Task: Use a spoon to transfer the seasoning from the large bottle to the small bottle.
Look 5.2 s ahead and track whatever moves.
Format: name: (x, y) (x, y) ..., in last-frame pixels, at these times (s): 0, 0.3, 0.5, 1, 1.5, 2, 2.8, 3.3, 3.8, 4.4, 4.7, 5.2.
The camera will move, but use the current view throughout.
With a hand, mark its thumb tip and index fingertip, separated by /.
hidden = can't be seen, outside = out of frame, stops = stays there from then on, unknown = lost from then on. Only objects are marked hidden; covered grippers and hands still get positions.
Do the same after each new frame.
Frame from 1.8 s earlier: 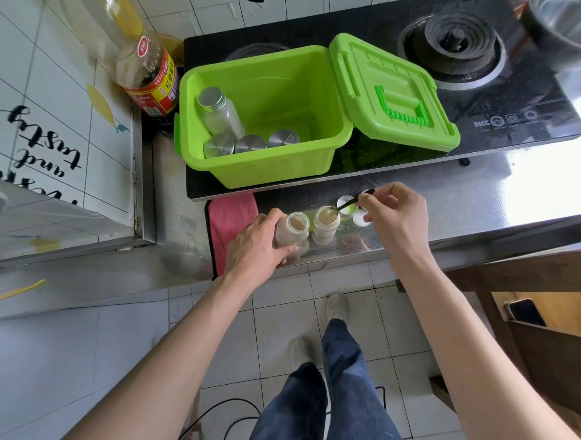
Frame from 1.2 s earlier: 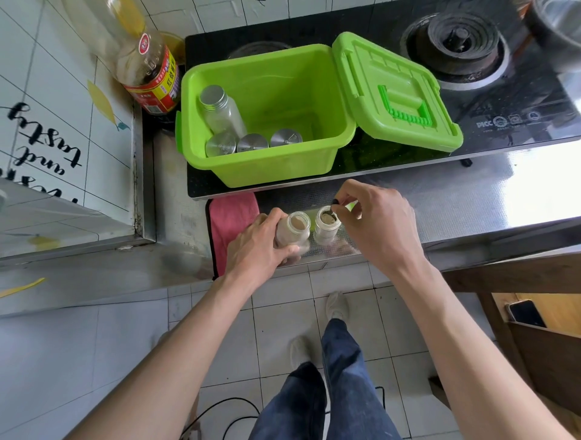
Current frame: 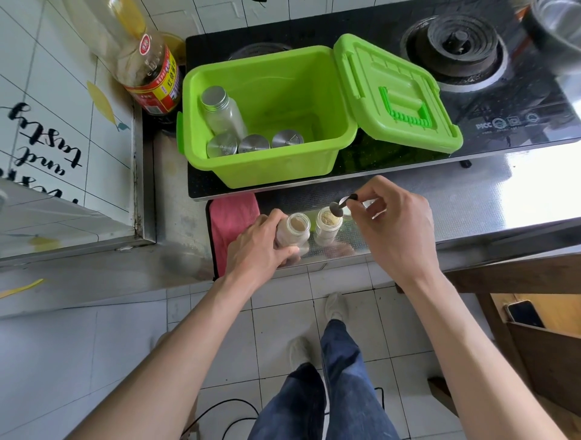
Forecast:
small black spoon: (344, 202) (343, 200) (321, 209) (300, 219) (311, 216) (323, 211) (363, 202) (343, 204) (338, 207) stops
right hand: (352, 201)/(356, 204) (363, 192)/(369, 201) (337, 201)/(343, 208) (301, 223)/(306, 225) (324, 209)/(334, 215) (340, 205)/(347, 213) (384, 195)/(393, 200) (351, 198)/(354, 200) (345, 200)/(348, 203) (345, 202)/(348, 204) (347, 204)/(350, 204) (353, 205)/(358, 206)

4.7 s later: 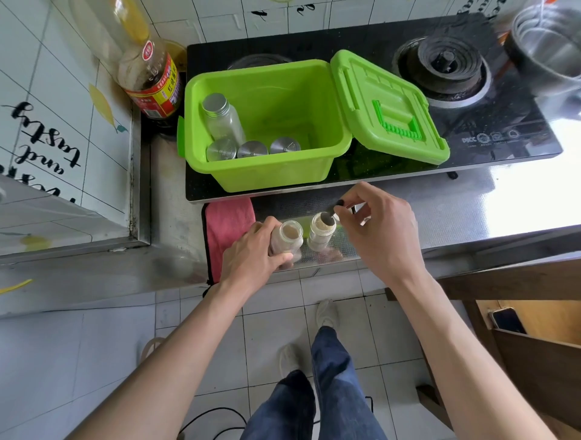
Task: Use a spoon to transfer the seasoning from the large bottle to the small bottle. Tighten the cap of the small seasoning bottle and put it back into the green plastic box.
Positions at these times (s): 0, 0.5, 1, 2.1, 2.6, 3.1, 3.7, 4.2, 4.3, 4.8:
small black spoon: (333, 212) (335, 213) (343, 221) (289, 233) (292, 228) (289, 214) (289, 214) (289, 214) hidden hidden
wide clear seasoning bottle: (287, 239) (287, 239) (290, 235) (273, 237) (272, 241) (291, 246) (296, 245) (308, 231) (309, 229) (319, 231)
white plastic bottle insert: (358, 224) (358, 224) (358, 224) (358, 224) (358, 224) (358, 224) (357, 228) (340, 220) (341, 216) (330, 209)
left hand: (294, 251)/(280, 231) (294, 250)/(280, 230) (297, 245)/(283, 225) (284, 249)/(261, 235) (283, 250)/(263, 235) (304, 259)/(282, 244) (307, 260)/(289, 243) (321, 246)/(303, 215) (321, 244)/(302, 211) (339, 243)/(312, 172)
right hand: (341, 209)/(344, 210) (347, 211)/(351, 212) (359, 219)/(364, 221) (303, 251)/(303, 248) (298, 265)/(292, 260) (353, 238)/(372, 234) (352, 229)/(366, 230) (338, 236)/(346, 213) (337, 233)/(345, 209) (324, 216)/(326, 197)

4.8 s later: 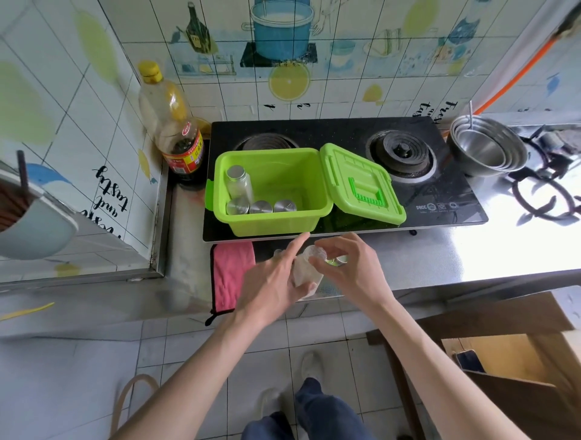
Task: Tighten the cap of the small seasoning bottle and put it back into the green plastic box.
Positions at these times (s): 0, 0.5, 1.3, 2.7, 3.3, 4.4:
wide clear seasoning bottle: (308, 269) (311, 265) (322, 254) (295, 263) (298, 255) (322, 267)
white plastic bottle insert: (316, 254) (319, 248) (327, 239) (300, 248) (305, 243) hidden
silver metal bottle cap: hidden hidden hidden (326, 255) (338, 255) (333, 235)
left hand: (322, 279)/(304, 227) (319, 277)/(310, 231) (329, 266)/(321, 225) (303, 271)/(287, 231) (305, 267)/(290, 243) (336, 271)/(324, 241)
right hand: (312, 259)/(313, 245) (324, 241)/(318, 237) (332, 236)/(313, 256) (327, 264)/(327, 243) (334, 265)/(337, 248) (324, 244)/(334, 228)

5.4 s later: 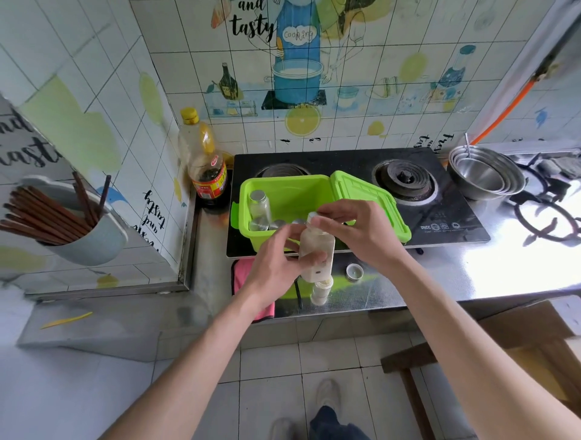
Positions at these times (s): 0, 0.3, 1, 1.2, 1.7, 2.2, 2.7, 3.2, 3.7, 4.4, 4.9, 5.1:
wide clear seasoning bottle: (317, 251) (317, 252) (319, 235) (318, 230) (322, 220) (329, 212) (339, 216) (336, 221) (329, 209) (288, 191) (280, 199) (279, 202)
silver metal bottle cap: (317, 219) (318, 219) (322, 205) (321, 202) (326, 192) (333, 185) (339, 187) (342, 195) (318, 185) (289, 173) (280, 189) (279, 192)
left hand: (326, 251)/(313, 233) (323, 250)/(315, 233) (330, 236)/(314, 218) (327, 232)/(313, 217) (330, 223)/(319, 204) (335, 216)/(325, 198) (340, 218)/(337, 200) (343, 224)/(339, 211) (335, 217)/(329, 198) (288, 199)/(275, 174) (246, 222)/(239, 197) (247, 221)/(239, 195)
right hand: (313, 219)/(318, 213) (317, 221)/(320, 215) (339, 192)/(333, 184) (349, 193)/(338, 187) (348, 186)/(335, 182) (349, 185)/(337, 176) (334, 188)/(337, 189) (326, 193)/(343, 197) (313, 189)/(334, 184) (280, 181)/(292, 173) (272, 196)/(285, 183) (273, 200)/(285, 187)

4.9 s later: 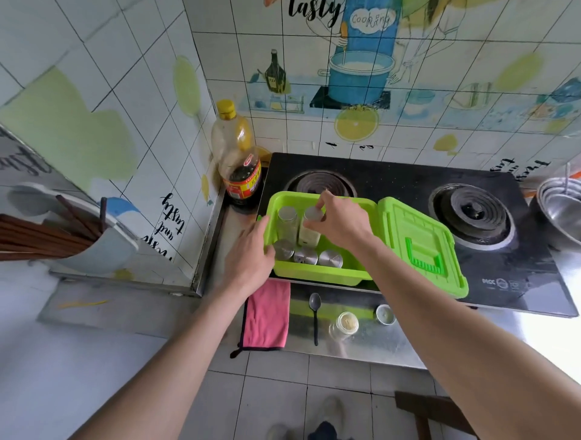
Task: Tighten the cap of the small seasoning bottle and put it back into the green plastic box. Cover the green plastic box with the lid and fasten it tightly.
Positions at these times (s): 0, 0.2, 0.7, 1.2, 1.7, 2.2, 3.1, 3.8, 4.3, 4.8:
green plastic box lid: (422, 247) (422, 247) (422, 247) (430, 250) (393, 207) (324, 235) stops
left hand: (268, 245)/(265, 213) (270, 244)/(265, 212) (285, 242)/(280, 218) (335, 255)/(342, 245) (319, 232)/(320, 217) (263, 241)/(258, 227) (269, 233)/(256, 238) (267, 232)/(258, 225) (315, 342)/(311, 314) (351, 340)/(341, 316)
right hand: (303, 219)/(321, 205) (303, 222)/(320, 208) (349, 221)/(357, 203) (393, 276)/(406, 259) (339, 239)/(351, 221) (273, 260)/(279, 238) (372, 248)/(399, 236) (376, 245)/(389, 243) (384, 331)/(409, 318) (381, 327)/(395, 311)

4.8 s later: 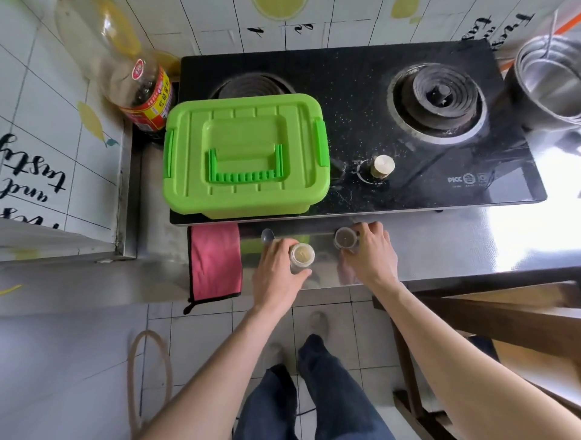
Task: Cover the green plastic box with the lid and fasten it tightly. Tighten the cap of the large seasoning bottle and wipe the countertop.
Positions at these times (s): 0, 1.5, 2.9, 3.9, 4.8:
narrow clear seasoning bottle: (301, 258) (276, 275) (269, 247) (273, 264) (292, 270)
silver metal bottle cap: (346, 239) (288, 272) (269, 242) (278, 261) (304, 269)
left hand: (310, 271)/(297, 248) (297, 302)/(292, 266) (286, 263)/(266, 244) (294, 278)/(278, 254) (307, 288)/(297, 252)
right hand: (343, 250)/(356, 231) (278, 281)/(279, 256) (270, 271)/(288, 238) (263, 268)/(290, 243) (289, 281)/(319, 261)

